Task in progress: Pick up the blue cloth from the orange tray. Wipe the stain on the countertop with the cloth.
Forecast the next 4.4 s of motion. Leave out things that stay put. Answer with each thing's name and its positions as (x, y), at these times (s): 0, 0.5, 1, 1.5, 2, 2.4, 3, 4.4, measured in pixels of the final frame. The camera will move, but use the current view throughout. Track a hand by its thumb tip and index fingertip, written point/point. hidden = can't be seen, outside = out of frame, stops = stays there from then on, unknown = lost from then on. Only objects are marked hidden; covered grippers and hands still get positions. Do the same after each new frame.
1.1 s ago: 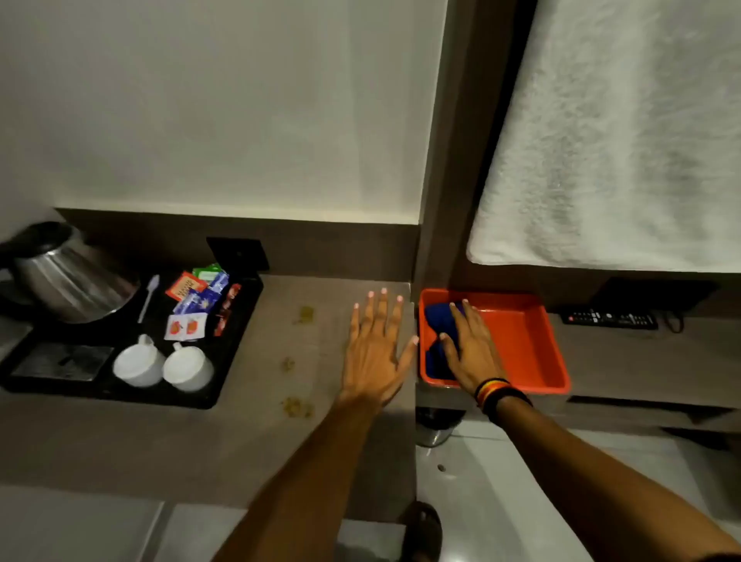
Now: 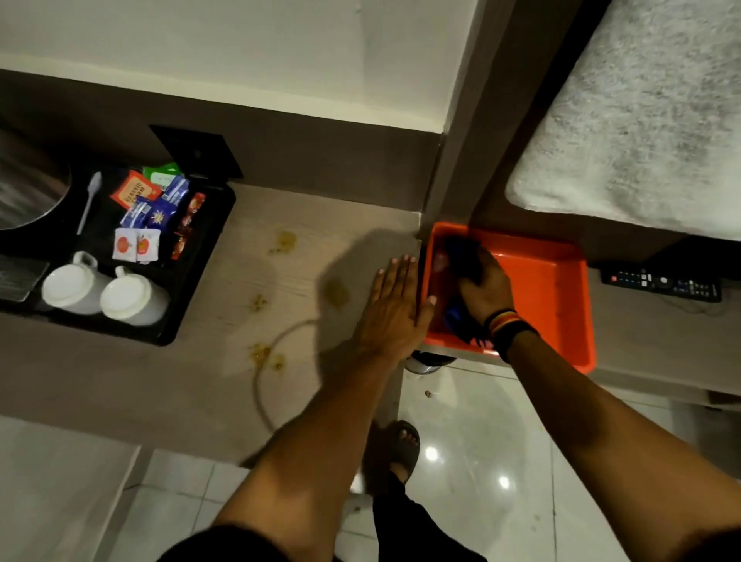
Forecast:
blue cloth: (464, 290) (369, 380) (369, 359) (339, 407) (310, 397) (300, 352) (268, 348) (266, 380)
left hand: (431, 294)/(411, 258) (280, 356)/(260, 317) (241, 398)/(188, 352) (241, 400)/(189, 350) (238, 396)/(177, 355) (195, 357)/(118, 364) (186, 355)/(115, 359) (172, 361)/(120, 358)
right hand: (463, 276)/(467, 246) (330, 391)/(365, 350) (346, 339)/(367, 306) (314, 395)/(309, 357) (287, 385)/(279, 346) (272, 339)/(270, 308) (241, 340)/(227, 314) (233, 378)/(217, 352)

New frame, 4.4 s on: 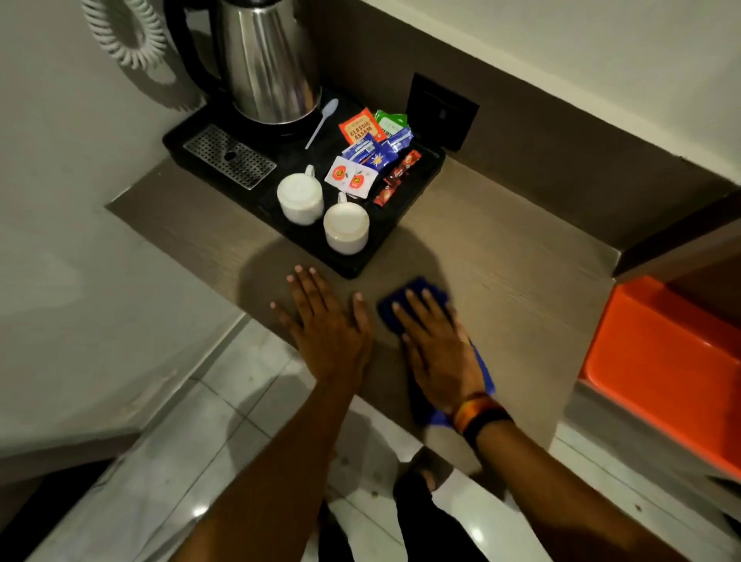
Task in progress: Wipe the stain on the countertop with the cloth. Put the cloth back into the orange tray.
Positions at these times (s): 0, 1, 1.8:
blue cloth: (435, 350) (535, 451) (620, 345)
left hand: (355, 296)/(309, 273) (460, 350)/(437, 305) (600, 297)/(588, 249)
right hand: (410, 336)/(401, 305) (560, 451)/(551, 395) (612, 322)/(635, 300)

